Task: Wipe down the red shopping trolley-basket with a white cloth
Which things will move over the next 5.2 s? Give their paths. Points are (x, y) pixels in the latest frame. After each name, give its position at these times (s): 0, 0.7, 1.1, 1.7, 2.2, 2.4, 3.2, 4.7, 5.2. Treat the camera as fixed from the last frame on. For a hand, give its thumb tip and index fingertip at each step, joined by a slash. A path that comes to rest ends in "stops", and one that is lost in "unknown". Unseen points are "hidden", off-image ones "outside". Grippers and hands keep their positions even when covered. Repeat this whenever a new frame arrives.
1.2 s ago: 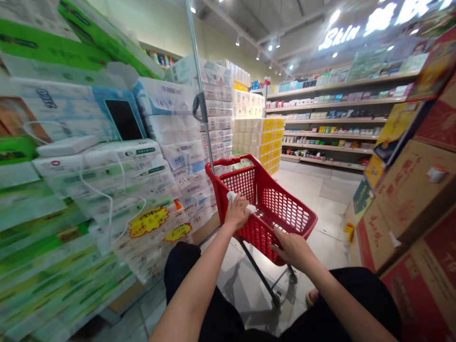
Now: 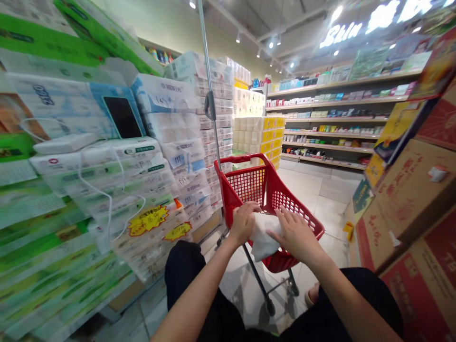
red shopping trolley: (265, 207) (267, 213) (268, 211) (274, 212) (267, 207) (267, 207) (266, 205) (259, 210) (252, 209)
white cloth: (265, 235) (250, 231) (244, 229) (272, 249) (265, 243) (272, 247) (271, 253) (271, 245) (261, 247)
left hand: (252, 214)/(261, 209) (245, 206)/(247, 205) (242, 203)/(246, 200) (259, 211)/(261, 212) (264, 214)/(261, 214) (264, 216)/(264, 218) (273, 228)/(275, 231) (248, 218)/(247, 223) (251, 230)/(247, 233)

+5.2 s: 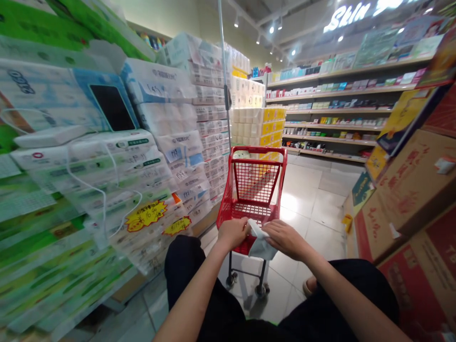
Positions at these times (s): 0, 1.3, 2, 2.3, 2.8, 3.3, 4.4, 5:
red shopping trolley: (252, 202) (251, 204) (256, 207) (263, 207) (264, 202) (271, 192) (269, 179) (274, 184)
white cloth: (261, 241) (269, 216) (272, 211) (279, 206) (277, 206) (256, 207) (258, 194) (289, 180)
left hand: (251, 224)/(247, 227) (245, 230)/(244, 234) (229, 225)/(230, 230) (233, 222)/(235, 226) (264, 237)/(257, 231) (256, 218)/(252, 216) (257, 206)/(249, 202) (255, 202)/(250, 199)
right hand: (267, 239)/(261, 234) (271, 209)/(267, 208) (274, 206)/(272, 205) (283, 200)/(281, 200) (278, 200)/(278, 201) (256, 211)/(254, 207) (260, 188)/(262, 191) (291, 180)/(289, 178)

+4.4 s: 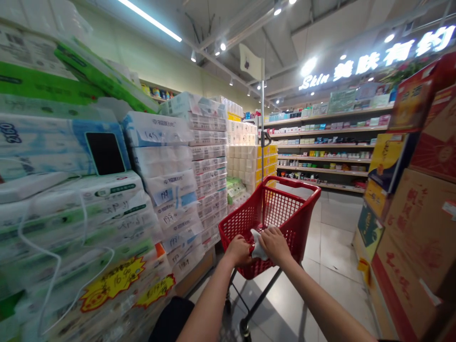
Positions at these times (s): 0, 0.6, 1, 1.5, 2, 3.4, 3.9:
red shopping trolley: (269, 224) (276, 230) (286, 230) (288, 232) (290, 233) (280, 238) (284, 237)
white cloth: (258, 245) (291, 224) (269, 242) (303, 229) (268, 245) (300, 234) (292, 246)
left hand: (258, 260)/(249, 254) (255, 256)/(249, 249) (258, 253)/(263, 240) (256, 251)/(256, 239) (253, 252)/(252, 241) (238, 252)/(237, 237) (243, 255)/(243, 239)
right hand: (260, 237)/(262, 240) (295, 225)/(291, 221) (270, 247)/(265, 239) (299, 232)/(300, 225) (275, 247)/(266, 236) (315, 236)/(301, 226) (287, 240)/(292, 238)

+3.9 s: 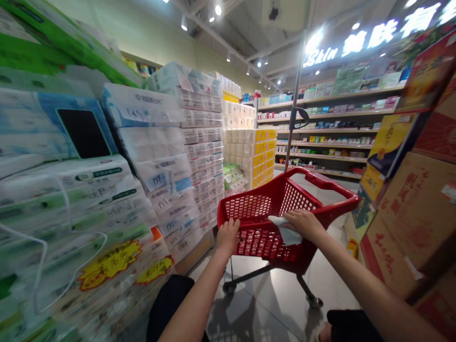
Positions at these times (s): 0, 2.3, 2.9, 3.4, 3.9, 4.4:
red shopping trolley: (279, 220) (266, 215) (268, 218) (273, 217) (276, 223) (279, 222)
white cloth: (286, 229) hidden (279, 234) (272, 234) (277, 244) (283, 254)
left hand: (238, 238)/(239, 223) (263, 250)/(259, 245) (267, 253)/(262, 249) (270, 250)/(267, 236) (245, 262)/(239, 245) (253, 263)/(243, 246)

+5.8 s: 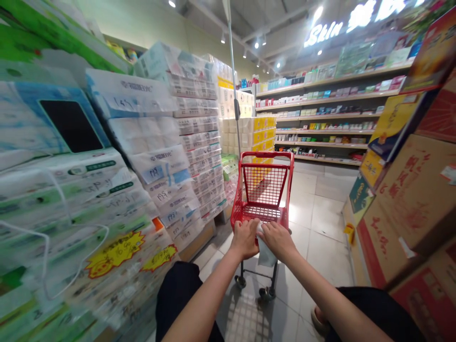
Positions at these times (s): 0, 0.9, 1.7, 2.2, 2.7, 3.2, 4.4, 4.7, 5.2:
white cloth: (265, 246) (261, 226) (243, 222) (248, 221) (262, 236) (266, 215) (274, 226) (272, 227) (245, 202)
left hand: (258, 241)/(261, 224) (276, 239)/(269, 222) (264, 235)/(264, 230) (264, 233)/(264, 231) (269, 246)/(271, 238) (284, 234)/(284, 229) (295, 240)/(291, 234) (278, 230)/(279, 224) (261, 210)/(260, 210)
right hand: (259, 233)/(263, 232) (260, 238)/(254, 228) (288, 238)/(282, 223) (267, 239)/(268, 232) (284, 248)/(286, 238) (281, 231)/(280, 223) (294, 242)/(296, 246) (292, 241)/(298, 246) (292, 239)/(295, 241)

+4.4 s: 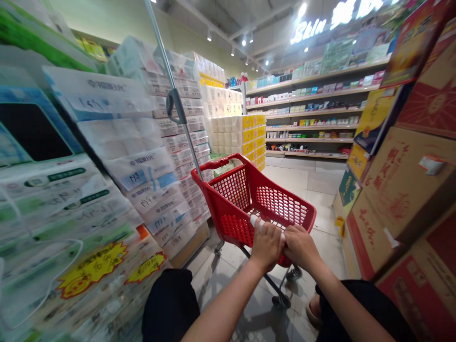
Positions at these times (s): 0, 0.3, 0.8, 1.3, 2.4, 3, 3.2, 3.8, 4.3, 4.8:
red shopping trolley: (255, 207) (257, 206) (257, 207) (257, 206) (252, 208) (250, 208) (251, 210) (245, 211) (242, 208) (245, 206)
white cloth: (262, 226) (260, 227) (232, 203) (265, 229) (220, 203) (256, 220) (237, 212) (237, 217) (259, 233) (256, 227)
left hand: (282, 239)/(279, 233) (266, 230)/(267, 223) (249, 211)/(248, 210) (273, 234)/(274, 227) (230, 209)/(231, 205) (269, 230)/(270, 223) (244, 217)/(246, 212) (250, 227)/(253, 221) (249, 222)/(256, 208) (228, 206)/(224, 204)
right hand: (282, 241)/(284, 245) (280, 240)/(286, 244) (280, 238)/(284, 240) (282, 239)/(286, 243) (280, 230)/(285, 231) (272, 232)/(275, 231) (272, 232)/(279, 233) (262, 233)/(266, 233) (264, 222)/(262, 208) (254, 219)/(259, 220)

